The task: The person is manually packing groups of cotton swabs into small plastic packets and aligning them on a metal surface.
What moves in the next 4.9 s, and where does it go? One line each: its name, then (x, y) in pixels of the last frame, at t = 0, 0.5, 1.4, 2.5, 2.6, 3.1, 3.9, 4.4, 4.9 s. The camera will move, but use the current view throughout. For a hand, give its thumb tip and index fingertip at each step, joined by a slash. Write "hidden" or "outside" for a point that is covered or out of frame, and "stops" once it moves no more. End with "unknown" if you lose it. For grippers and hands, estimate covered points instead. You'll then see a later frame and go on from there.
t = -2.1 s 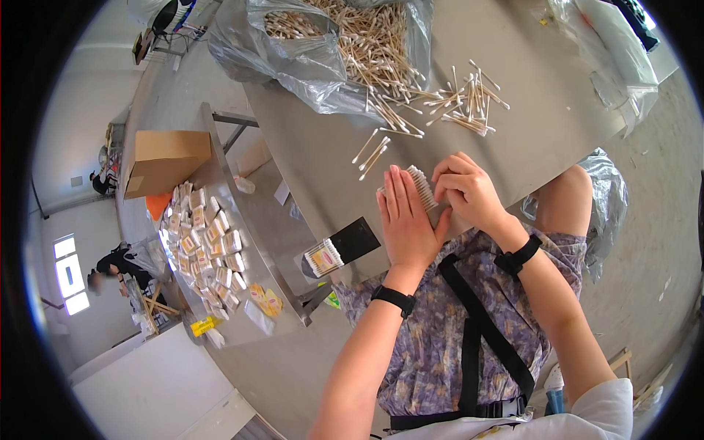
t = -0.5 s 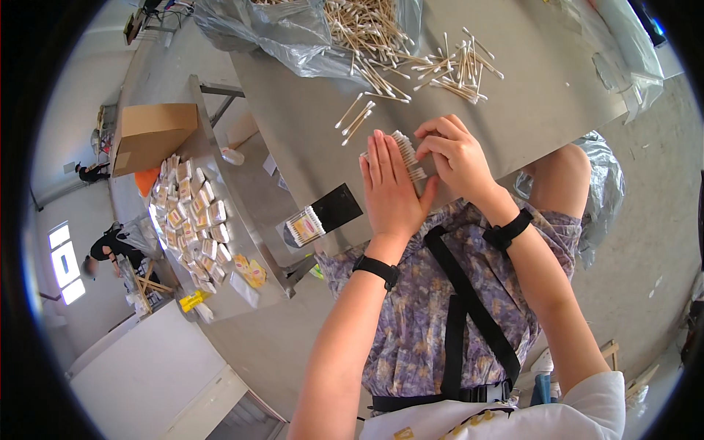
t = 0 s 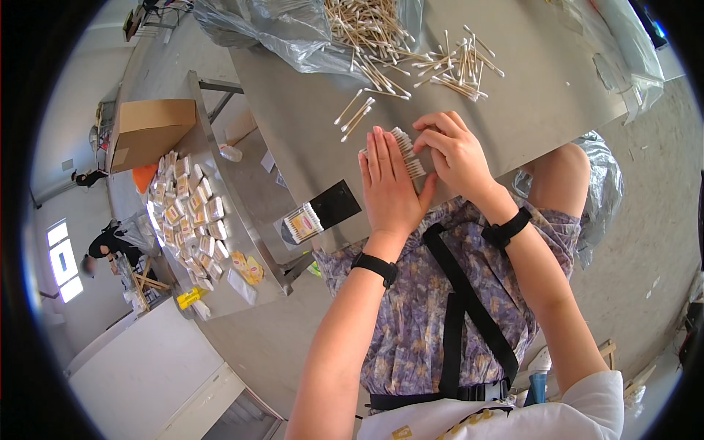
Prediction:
bunch of cotton swabs: (406, 154) (405, 155) (412, 152) (406, 168) (404, 169) (399, 176) (387, 179) (346, 195) (339, 203)
plastic swab packet with yellow label: (303, 223) (303, 223) (303, 223) (303, 223) (303, 223) (303, 223) (303, 223) (303, 223) (315, 216)
right hand: (432, 149)/(425, 149) (430, 148)/(422, 145) (425, 139)/(420, 135) (407, 143)/(399, 143) (408, 131)/(398, 126) (413, 133)/(410, 116) (391, 151)/(375, 118) (341, 171)/(322, 145) (334, 180)/(312, 157)

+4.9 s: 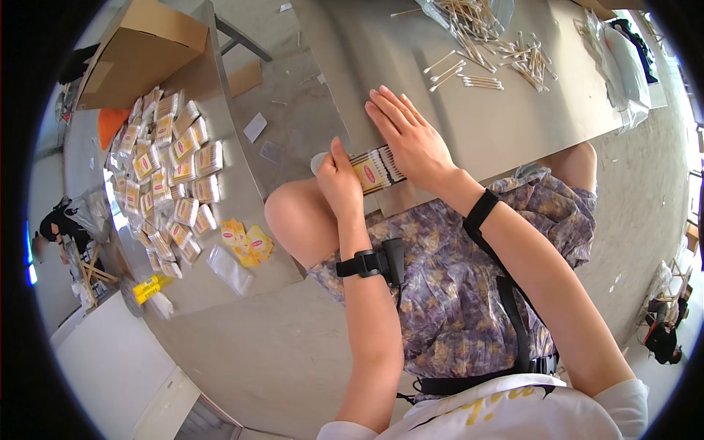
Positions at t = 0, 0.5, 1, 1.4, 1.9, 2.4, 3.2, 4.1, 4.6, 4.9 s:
bunch of cotton swabs: (456, 76) (456, 76) (456, 76) (456, 76) (456, 76) (460, 69) (463, 95) (463, 106) (477, 127) (468, 94)
left hand: (335, 137)/(349, 163) (342, 134)/(350, 151) (319, 150)/(334, 161) (314, 150)/(332, 161) (317, 151)/(304, 149) (448, 90)/(432, 49) (458, 108)/(428, 60) (457, 131)/(461, 112) (480, 150)/(454, 105) (477, 117)/(443, 70)
right hand: (389, 136)/(371, 105) (355, 135)/(345, 103) (406, 125)/(388, 104) (381, 137)/(373, 111) (460, 102)/(451, 72) (456, 116)/(453, 105) (464, 76)/(460, 60) (473, 96)/(468, 89) (493, 119)/(494, 99) (496, 117)/(497, 99)

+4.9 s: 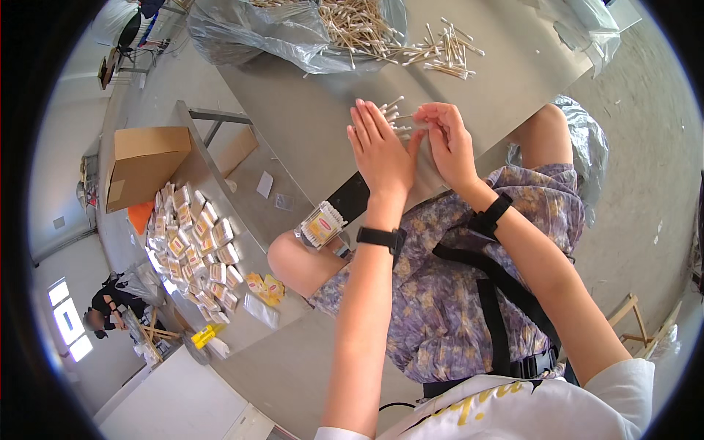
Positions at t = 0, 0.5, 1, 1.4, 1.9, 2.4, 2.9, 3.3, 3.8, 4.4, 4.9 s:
bunch of cotton swabs: (392, 119) (394, 157) (388, 159) (395, 158) (391, 159) (393, 159) (400, 152) stops
left hand: (418, 131)/(366, 104) (393, 165)/(346, 147) (338, 170)/(325, 154) (359, 147)/(332, 129) (347, 159)/(336, 138) (346, 160)/(337, 137) (435, 173)/(384, 143) stops
right hand: (432, 126)/(424, 109) (429, 118)/(425, 104) (413, 122)/(405, 105) (408, 117)/(403, 97) (423, 124)/(415, 107) (418, 115)/(400, 102) (427, 132)/(415, 131) (425, 142)/(424, 148) (423, 145)/(422, 152) (422, 143)/(420, 147) (422, 139)/(416, 143)

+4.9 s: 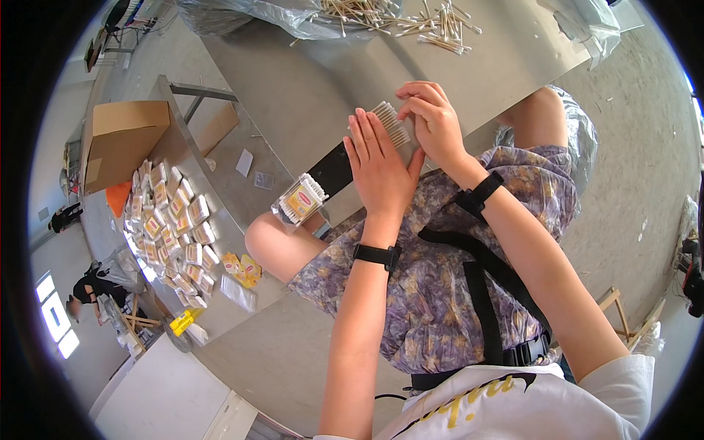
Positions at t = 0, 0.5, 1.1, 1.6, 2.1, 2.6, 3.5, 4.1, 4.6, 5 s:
bunch of cotton swabs: (387, 125) (388, 125) (388, 126) (390, 125) (392, 132) (391, 131) (384, 135) (385, 140) (400, 123) (400, 123)
pair of cotton swabs: hidden hidden hidden hidden (373, 97) (390, 74) stops
single cotton swab: hidden hidden hidden hidden hidden hidden hidden (372, 122) (468, 149) hidden
right hand: (412, 113)/(406, 117) (411, 110)/(403, 112) (408, 109)/(402, 109) (403, 108)/(398, 108) (394, 85)/(391, 85) (408, 120)/(409, 117) (548, 112)/(548, 109) (582, 142)/(579, 131) (481, 154)/(477, 128) (620, 153)/(623, 139)

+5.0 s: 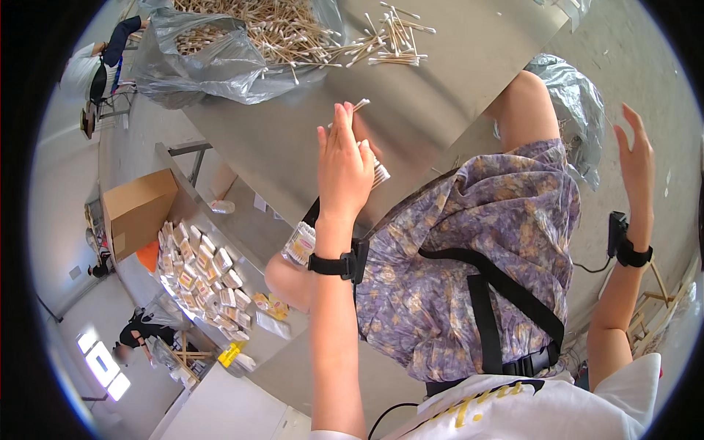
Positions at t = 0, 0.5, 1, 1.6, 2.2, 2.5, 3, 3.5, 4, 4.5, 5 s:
plastic swab packet with yellow label: (300, 243) (300, 243) (300, 243) (300, 243) (300, 243) (300, 243) (329, 224) (320, 224) (322, 225) (299, 247) (299, 247)
bunch of cotton swabs: (377, 174) (368, 167) (356, 178) (349, 188) (333, 203) (341, 200) (333, 214) hidden hidden hidden hidden
bunch of cotton swabs: (392, 40) (392, 40) (392, 40) (392, 40) (392, 40) (392, 40) (392, 40) (392, 40) (392, 40) (397, 34) (374, 72)
left hand: (362, 142)/(338, 102) (365, 190)/(325, 154) (307, 192)/(299, 173) (311, 212)/(299, 195) (291, 223)/(287, 200) (287, 218)/(282, 199) (285, 218)/(310, 223) (282, 220)/(305, 225) (278, 226)/(303, 227) (306, 210)/(291, 202) (365, 165)/(340, 153)
right hand: (620, 123)/(621, 106) (407, 130)/(393, 87) (355, 144)/(349, 122) (341, 162)/(317, 138) (318, 189)/(298, 169) (321, 184)/(296, 162) (314, 198)/(286, 180) (286, 216)/(270, 197) (298, 216)/(293, 192) (407, 72)/(411, 9) (395, 85)/(373, 70)

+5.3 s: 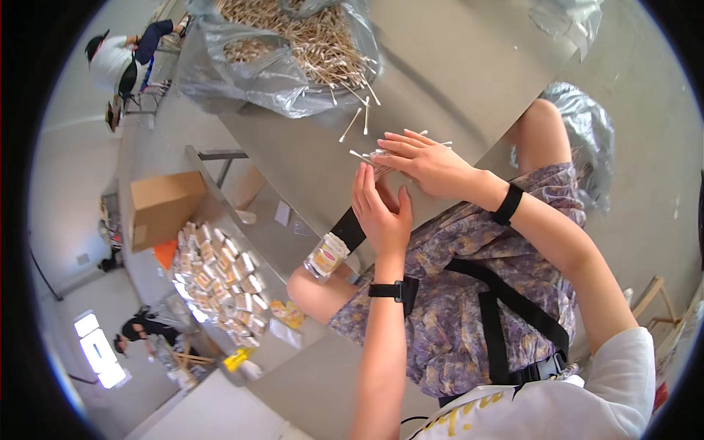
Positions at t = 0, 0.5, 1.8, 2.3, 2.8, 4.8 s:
bunch of cotton swabs: (385, 161) (387, 159) (403, 160) (398, 154) (399, 174) (388, 163)
left hand: (406, 185)/(375, 164) (384, 176)/(370, 142) (401, 176)/(372, 152) (420, 173)/(372, 144) (400, 196)/(374, 166) (418, 174)/(359, 151)
right hand: (413, 168)/(378, 153) (390, 176)/(387, 156) (414, 124)/(409, 108) (426, 128)/(415, 109) (416, 173)/(404, 156) (423, 132)/(412, 122)

